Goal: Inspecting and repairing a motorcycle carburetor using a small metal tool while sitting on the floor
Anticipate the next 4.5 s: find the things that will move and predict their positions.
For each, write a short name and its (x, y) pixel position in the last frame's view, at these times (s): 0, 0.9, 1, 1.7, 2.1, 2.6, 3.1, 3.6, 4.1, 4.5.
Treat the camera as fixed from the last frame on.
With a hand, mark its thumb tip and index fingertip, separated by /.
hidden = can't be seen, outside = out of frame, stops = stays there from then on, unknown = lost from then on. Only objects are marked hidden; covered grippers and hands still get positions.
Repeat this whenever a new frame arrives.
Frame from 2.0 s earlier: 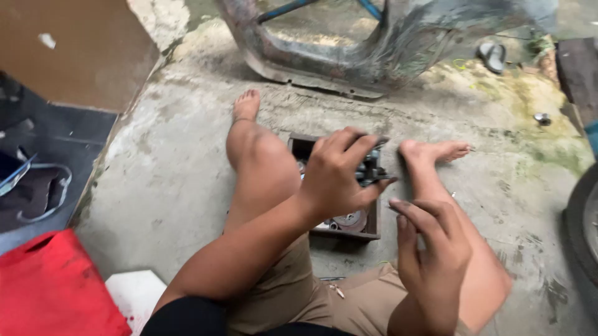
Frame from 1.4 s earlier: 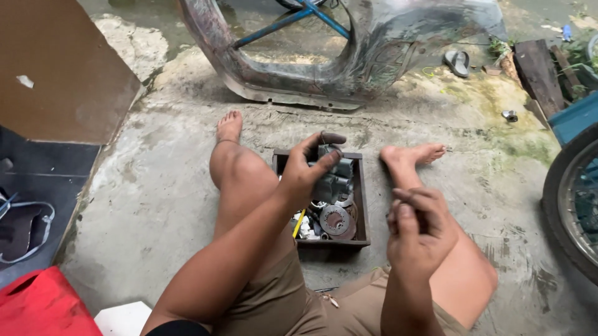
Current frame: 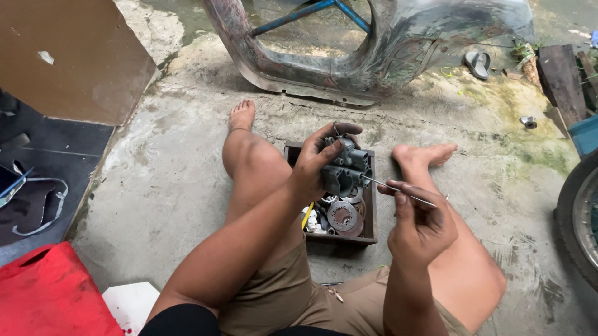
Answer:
gray metal carburetor: (344, 168) (343, 171) (343, 170) (341, 169) (336, 165) (335, 162) (332, 164) (332, 165) (321, 171) (317, 154)
thin metal needle tool: (400, 191) (375, 188) (375, 188) (375, 188) (393, 187) (387, 186) (382, 189) (383, 187) (365, 191) (351, 180)
left hand: (340, 144)/(359, 130) (348, 150)/(363, 133) (347, 150)/(362, 133) (345, 150)/(359, 135) (340, 142)/(354, 127) (334, 137)/(351, 124) (335, 138)/(349, 127) (336, 142)/(348, 130) (338, 159)/(338, 139) (341, 153)/(336, 129)
right hand: (399, 193)/(403, 191) (374, 191)/(373, 187) (375, 191)/(375, 187) (373, 190)/(370, 187) (399, 187)/(395, 186) (393, 186)/(390, 185) (388, 192)/(384, 189) (381, 188)/(383, 184) (367, 194)/(373, 193) (354, 179)/(359, 180)

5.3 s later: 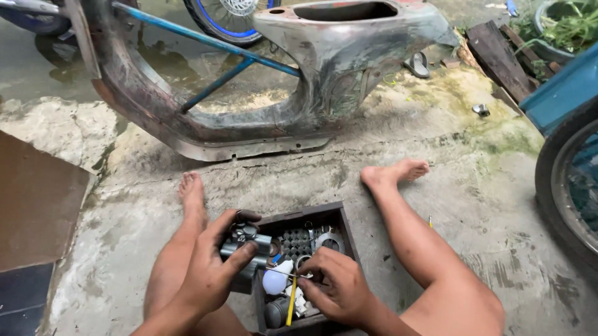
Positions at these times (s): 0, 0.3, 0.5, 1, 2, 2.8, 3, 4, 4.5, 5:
gray metal carburetor: (245, 256) (253, 257) (259, 262) (249, 254) (248, 257) (234, 240) (236, 238) (234, 243) (242, 247) (240, 247)
thin metal needle tool: (289, 273) (291, 274) (288, 274) (287, 268) (285, 283) hidden hidden (383, 323) (383, 309) (385, 311)
left hand: (257, 247)/(260, 220) (254, 244)/(260, 225) (250, 253)/(263, 233) (255, 253)/(252, 218) (261, 258)/(258, 230) (214, 240)/(223, 208) (215, 238)/(222, 207) (212, 246)/(234, 213) (222, 248)/(249, 216) (218, 245)/(248, 215)
right hand: (302, 281)/(301, 274) (293, 283)/(293, 274) (299, 281)/(292, 273) (298, 269)/(302, 268) (289, 285)/(291, 282) (309, 267)/(306, 237) (367, 244)/(376, 213) (401, 170)/(409, 179) (403, 177)/(409, 181) (405, 176)/(412, 180)

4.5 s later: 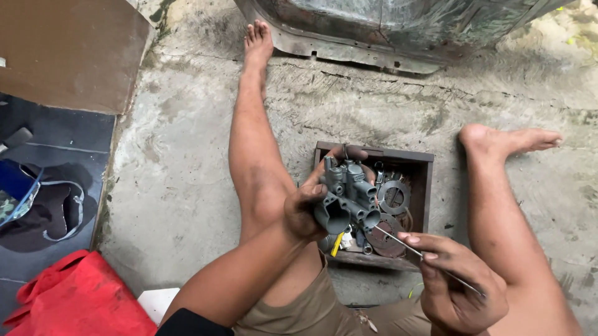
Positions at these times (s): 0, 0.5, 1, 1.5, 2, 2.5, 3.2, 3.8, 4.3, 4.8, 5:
gray metal carburetor: (347, 195) (341, 192) (347, 179) (345, 184) (347, 193) (353, 193) (348, 199) (338, 203) (338, 207) (341, 213) (345, 215)
thin metal needle tool: (430, 260) (429, 261) (426, 238) (436, 255) (432, 256) (414, 240) (404, 237) (370, 215) (374, 210) (376, 216) (378, 217)
left hand: (323, 191)/(361, 152) (316, 182)/(360, 150) (326, 162)/(344, 145) (326, 177)/(354, 137) (324, 183)/(370, 143) (344, 195)/(370, 147) (340, 205)/(360, 150) (331, 207)/(344, 146) (335, 218)/(344, 153) (337, 227)/(348, 157) (342, 231)/(354, 162)
right hand: (555, 142)/(549, 143) (555, 140)/(551, 143) (556, 140)/(556, 143) (553, 143)/(553, 141) (556, 142)/(560, 140) (554, 144)/(556, 139) (545, 119)/(552, 135) (586, 141)/(575, 141) (593, 141)/(582, 141) outside/(586, 142) outside/(584, 142)

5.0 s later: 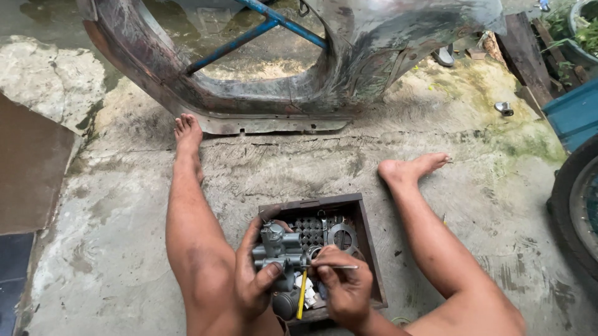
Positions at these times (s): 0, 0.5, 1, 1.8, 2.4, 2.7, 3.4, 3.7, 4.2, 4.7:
gray metal carburetor: (278, 254) (274, 254) (273, 255) (272, 254) (274, 256) (273, 255) (269, 249) (271, 244) (273, 243) (273, 251)
thin metal needle tool: (328, 267) (319, 268) (326, 263) (322, 261) (323, 263) (323, 264) (327, 268) (330, 261) (341, 254) (371, 246)
left hand: (278, 267)/(275, 207) (271, 267)/(271, 209) (270, 270)/(270, 211) (268, 266)/(267, 208) (270, 270)/(273, 211) (269, 267)/(269, 208) (263, 259)/(265, 207) (276, 241)/(262, 201) (277, 247)/(272, 198) (267, 247)/(272, 208)
right hand: (447, 158)/(442, 161) (445, 159)/(442, 160) (443, 157)/(442, 160) (445, 158)/(443, 159) (443, 158)/(441, 159) (443, 159)/(439, 160) (438, 158)/(437, 159) (426, 155)/(431, 158) (431, 160)/(431, 162) (441, 163)/(440, 166)

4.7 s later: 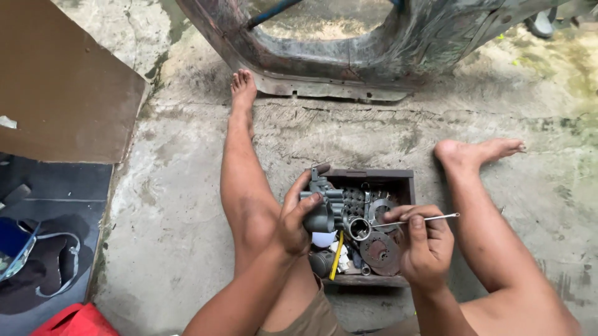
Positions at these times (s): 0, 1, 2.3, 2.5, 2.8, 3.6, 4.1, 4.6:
gray metal carburetor: (322, 204) (283, 272) (321, 299) (326, 294) (337, 294) (318, 278) (321, 277) (341, 281)
thin metal needle tool: (415, 220) hidden (429, 314) outside outside (374, 314) (363, 314) (392, 306)
left hand: (317, 200)/(326, 166) (275, 265)/(284, 230) (291, 306)/(329, 236) (299, 301)/(329, 233) (312, 303)/(338, 236) (307, 286)/(320, 225) (305, 265)/(320, 224) (326, 274)/(333, 232)
right hand: (520, 145)/(516, 149) (536, 159)/(524, 164) (431, 322)/(442, 316) outside (376, 335)/(377, 335) (372, 318)/(364, 308) (352, 314)/(347, 308) (385, 304)/(373, 302)

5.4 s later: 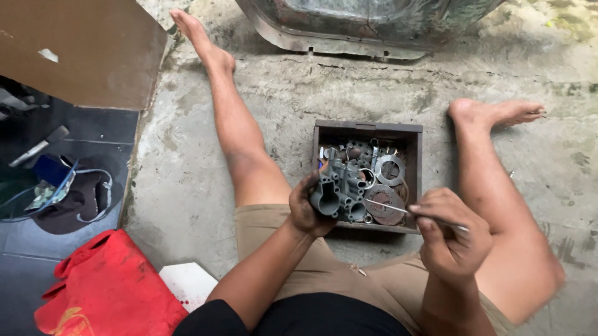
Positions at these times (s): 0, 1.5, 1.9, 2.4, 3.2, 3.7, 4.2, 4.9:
gray metal carburetor: (339, 190) (349, 204) (350, 205) (340, 196) (314, 198) (328, 215) (344, 254) (335, 203)
thin metal needle tool: (415, 214) (386, 234) (386, 233) (385, 218) (338, 204) (350, 218) hidden hidden
left hand: (318, 174)/(355, 150) (329, 191)/(369, 161) (329, 192)/(369, 163) (332, 194)/(341, 153) (320, 206)/(304, 164) (343, 229)/(329, 172) (343, 276)/(365, 231) (309, 191)/(346, 156)
right hand: (417, 218)/(413, 210) (379, 235)/(383, 228) (379, 233)/(385, 226) (381, 216)/(383, 217) (352, 206)/(347, 198) (351, 231)/(346, 218) (349, 258)/(356, 262) (435, 240)/(437, 229)

